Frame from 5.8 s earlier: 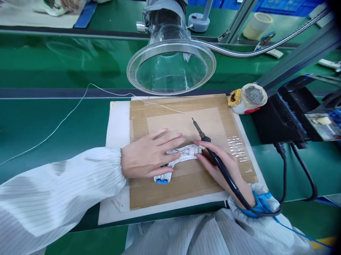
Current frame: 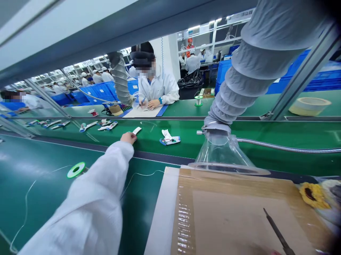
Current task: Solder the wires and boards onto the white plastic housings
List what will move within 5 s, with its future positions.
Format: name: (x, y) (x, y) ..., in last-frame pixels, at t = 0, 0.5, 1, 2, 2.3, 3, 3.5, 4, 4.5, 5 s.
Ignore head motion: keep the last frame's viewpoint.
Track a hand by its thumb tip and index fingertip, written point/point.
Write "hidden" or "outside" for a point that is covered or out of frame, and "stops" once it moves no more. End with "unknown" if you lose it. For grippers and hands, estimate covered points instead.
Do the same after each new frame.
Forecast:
thin solder wire strand: (144, 174) (144, 174) (144, 174) (169, 202) (170, 202) (171, 202) (172, 202) (174, 172) stops

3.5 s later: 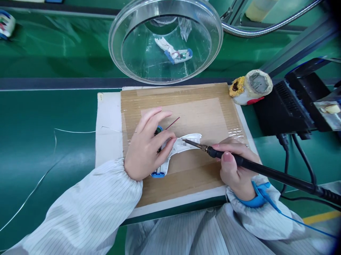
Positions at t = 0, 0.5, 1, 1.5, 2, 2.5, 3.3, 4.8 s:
black soldering iron: (232, 158) (213, 144) (216, 146) (236, 163) (227, 148) (212, 150) (232, 159) hidden
thin solder wire strand: (100, 129) (94, 94) stops
white plastic housing with blue ends: (174, 147) (171, 150) (176, 144) (177, 145) (175, 146) (176, 147) (177, 146) outside
left hand: (167, 133)/(169, 135) (180, 128)/(183, 131) (172, 140)/(176, 144) (174, 141)/(177, 145) (174, 142)/(177, 146) (172, 142)/(175, 146) (173, 140)/(176, 145) (112, 42)/(103, 32)
right hand: (220, 152)/(211, 149) (199, 146)/(197, 134) (202, 146)/(201, 133) (226, 157)/(212, 153) (211, 147)/(209, 136) (195, 149)/(193, 135) (222, 154)/(210, 151) unknown

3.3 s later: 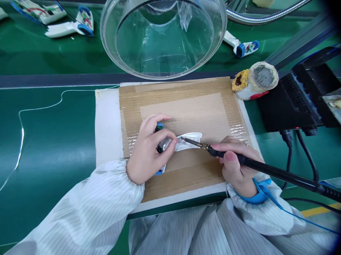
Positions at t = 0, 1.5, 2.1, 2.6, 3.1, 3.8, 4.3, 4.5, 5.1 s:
black soldering iron: (233, 157) hidden hidden hidden (225, 143) (210, 149) (225, 141) (253, 146) (235, 162)
thin solder wire strand: (91, 90) (91, 90) (91, 90) (91, 90) (91, 90) (91, 90) (59, 120) (83, 133) (94, 137)
white plastic housing with blue ends: (176, 144) outside stops
white plastic housing with blue ends: hidden (35, 25) outside outside outside stops
white plastic housing with blue ends: hidden hidden outside (16, 4) (88, 110) (164, 156) (167, 151) (171, 148) (173, 148)
left hand: (173, 138)/(175, 143) (107, 34)/(96, 23) outside (64, 21)/(51, 8) (92, 151)/(106, 151) (166, 133)/(165, 138) (138, 107)/(144, 107) (172, 140)/(175, 142) (173, 142)/(174, 144)

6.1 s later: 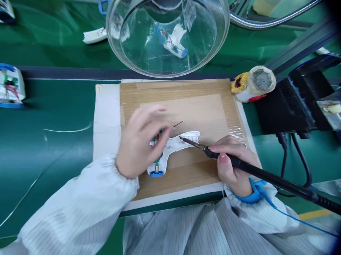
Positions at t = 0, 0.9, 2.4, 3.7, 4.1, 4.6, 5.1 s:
black soldering iron: (230, 158) (209, 144) (211, 148) (235, 149) (216, 147) (216, 144) (221, 142)
thin solder wire strand: (91, 125) (78, 109) stops
white plastic housing with blue ends: (170, 146) (175, 143) (174, 145) (174, 144) (170, 149) (128, 99) (60, 17)
left hand: (163, 126)/(166, 127) (171, 140)/(178, 142) (170, 141)/(174, 146) (172, 138)/(173, 144) (168, 141)/(171, 139) unknown
right hand: (220, 152)/(209, 152) (193, 142)/(190, 130) (194, 145)/(190, 133) (218, 145)/(214, 133) (192, 148)/(196, 130) (196, 156)/(202, 141) (199, 151)/(211, 134)

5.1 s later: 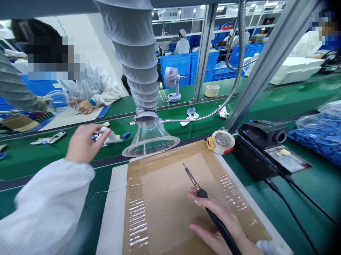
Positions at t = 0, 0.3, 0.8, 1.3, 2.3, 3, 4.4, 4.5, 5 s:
black soldering iron: (209, 207) (213, 207) (202, 217) (219, 230) (215, 226) (217, 220) (213, 229) (213, 229) (201, 212)
thin solder wire strand: (109, 190) (109, 190) (98, 197) (108, 215) (113, 214) (100, 198) (119, 193) stops
white plastic housing with blue ends: (101, 132) (138, 217) (163, 217) (168, 215) (170, 214) (162, 219) (168, 215) stops
left hand: (117, 135)/(117, 132) (158, 220)/(160, 212) (143, 185)/(147, 187) (165, 210)/(169, 212) (170, 204)/(172, 205) (146, 184)/(151, 178) (168, 209)/(171, 213) stops
right hand: (196, 220)/(195, 201) (198, 215)/(198, 195) (191, 225)/(183, 201) (213, 229)/(203, 222) (204, 220)/(197, 219) (214, 219)/(205, 210) (205, 225)/(196, 222) (206, 225)/(197, 222) (192, 213)/(184, 204)

